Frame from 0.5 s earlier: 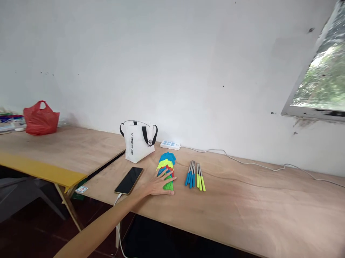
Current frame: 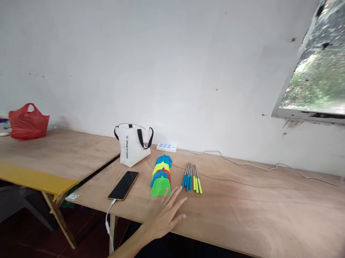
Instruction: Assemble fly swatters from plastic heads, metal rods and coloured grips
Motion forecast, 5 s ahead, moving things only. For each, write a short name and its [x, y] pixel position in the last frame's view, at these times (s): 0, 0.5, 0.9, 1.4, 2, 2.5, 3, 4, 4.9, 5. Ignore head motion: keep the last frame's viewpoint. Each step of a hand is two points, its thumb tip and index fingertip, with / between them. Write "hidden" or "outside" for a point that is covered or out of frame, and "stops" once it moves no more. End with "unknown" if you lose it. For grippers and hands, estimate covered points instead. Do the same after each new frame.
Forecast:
bunch of red, blue and green grips: hidden [244, 245] [188, 208] [191, 207] [188, 200] [188, 200] [195, 194] [205, 186] [202, 184] [202, 185]
bunch of metal rods: hidden [278, 218] [199, 180] [196, 178] [189, 173] [195, 175] [197, 173] stops
left hand: [185, 216]/[188, 199] [208, 230]/[210, 207] [195, 207]/[198, 211] [195, 202]/[199, 207] [193, 200]/[194, 201] [192, 201]/[195, 204] [185, 205]/[185, 186] [192, 209]/[191, 192] [204, 193]/[200, 178] [204, 193]/[200, 178]

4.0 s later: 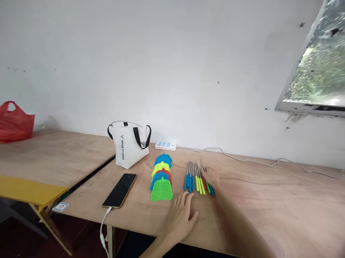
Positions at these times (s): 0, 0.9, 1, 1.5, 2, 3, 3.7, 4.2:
bunch of red, blue and green grips: [208, 186] [205, 184] [204, 185] [202, 180] [187, 176] hidden [204, 191] [201, 189]
bunch of metal rods: [202, 168] [200, 169] [200, 170] [197, 168] [185, 166] [193, 164] [208, 167] [197, 166]
bunch of yellow grips: [200, 186] [200, 186] [200, 187] [196, 187] [183, 181] stops
bunch of metal rods: [197, 171] [195, 169] [196, 169] [194, 168] [181, 166] stops
bunch of blue grips: [189, 183] [190, 179] [191, 180] [187, 178] [175, 175] [176, 179] stops
bunch of metal rods: [190, 168] [191, 168] [191, 168] [189, 168] [176, 165] stops
left hand: [196, 214]/[194, 195] [208, 195]/[203, 179] [208, 195]/[203, 179] [202, 194]/[200, 179] [187, 187]/[188, 175] [169, 173]/[166, 166] [200, 184]/[205, 182] [193, 177]/[192, 177]
right hand: [200, 169]/[202, 169] [205, 178]/[202, 174] [205, 178]/[203, 174] [201, 178]/[199, 175] [187, 174]/[186, 172] [191, 169]/[192, 168] [202, 178]/[202, 177] [197, 182]/[196, 182]

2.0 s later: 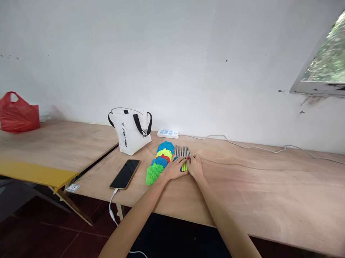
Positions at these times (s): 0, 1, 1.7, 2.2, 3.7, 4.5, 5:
bunch of red, blue and green grips: [189, 162] hidden [207, 175] [203, 174] [201, 189] [228, 164] [227, 166]
bunch of metal rods: [187, 152] [195, 150] [211, 153] [199, 151] [193, 158] [197, 161] [198, 163]
left hand: [189, 171]/[190, 161] [170, 159]/[168, 153] [201, 169]/[207, 167] [195, 163]/[194, 163] [198, 146]/[197, 157] unknown
right hand: [189, 160]/[188, 158] [193, 155]/[194, 155] [203, 164]/[203, 162] [199, 166]/[197, 167] [194, 169]/[192, 179] [221, 162]/[222, 162] [222, 163]/[222, 160]

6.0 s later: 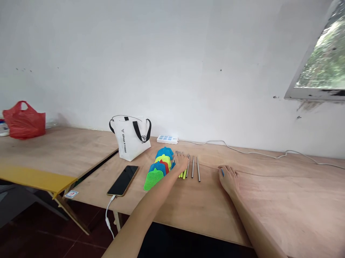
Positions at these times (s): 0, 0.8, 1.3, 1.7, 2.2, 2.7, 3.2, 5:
bunch of yellow grips: [183, 174] [184, 173] [184, 174] [181, 176] [180, 187] [182, 196] [173, 237] hidden
bunch of metal rods: [184, 157] [185, 159] [185, 158] [184, 153] [182, 162] [178, 163] [171, 159] [192, 165]
left hand: [189, 162]/[186, 158] [189, 161]/[187, 157] [190, 158]/[187, 156] [187, 152]/[188, 153] [190, 164]/[191, 163] [187, 160]/[186, 170] [176, 143]/[173, 152] [185, 161]/[183, 158]
right hand: [221, 170]/[218, 168] [222, 171]/[218, 168] [222, 170]/[219, 167] [222, 168]/[219, 165] [178, 186]/[178, 189] [181, 187]/[178, 196] [171, 239]/[173, 253] [205, 169]/[203, 167]

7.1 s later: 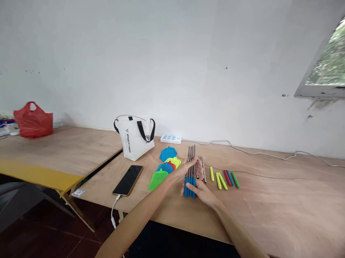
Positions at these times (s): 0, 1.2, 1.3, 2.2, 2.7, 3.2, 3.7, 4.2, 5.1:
bunch of blue grips: [190, 188] hidden hidden [241, 169] [210, 168] [208, 172] stops
bunch of metal rods: [191, 161] [176, 153] [177, 155] [187, 168] [189, 167] [185, 163] stops
left hand: [199, 156]/[201, 164] [181, 138]/[178, 146] [182, 140]/[179, 148] [188, 159]/[189, 154] [193, 156]/[192, 150] [207, 174]/[209, 168] [211, 180]/[210, 171] [218, 189]/[215, 164] [217, 186]/[215, 181]

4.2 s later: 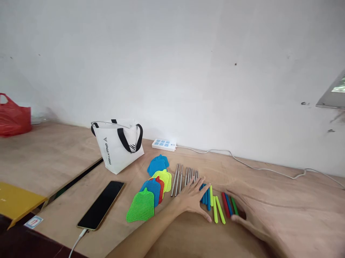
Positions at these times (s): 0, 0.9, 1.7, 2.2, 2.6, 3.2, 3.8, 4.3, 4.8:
bunch of red, blue and green grips: [230, 206] [229, 204] [223, 199] [223, 202] [224, 201] [223, 199] [222, 200] [221, 206] [225, 205]
bunch of yellow grips: [217, 207] [214, 200] [213, 199] [214, 202] [214, 200] [214, 199] [213, 198] [212, 198] [213, 193]
left hand: [214, 222]/[212, 184] [213, 215]/[211, 206] [215, 218]/[214, 207] [218, 221]/[217, 206] [219, 223]/[218, 206] [219, 224]/[218, 207] [219, 223]/[218, 206] [203, 217]/[205, 199] [193, 205]/[192, 188]
right hand: [230, 214]/[225, 194] [236, 203]/[235, 196] [223, 202]/[221, 194] [218, 211]/[217, 187] [220, 212]/[216, 189] [220, 210]/[218, 186] [217, 210]/[215, 187] [214, 205]/[209, 191] [194, 204]/[192, 197]

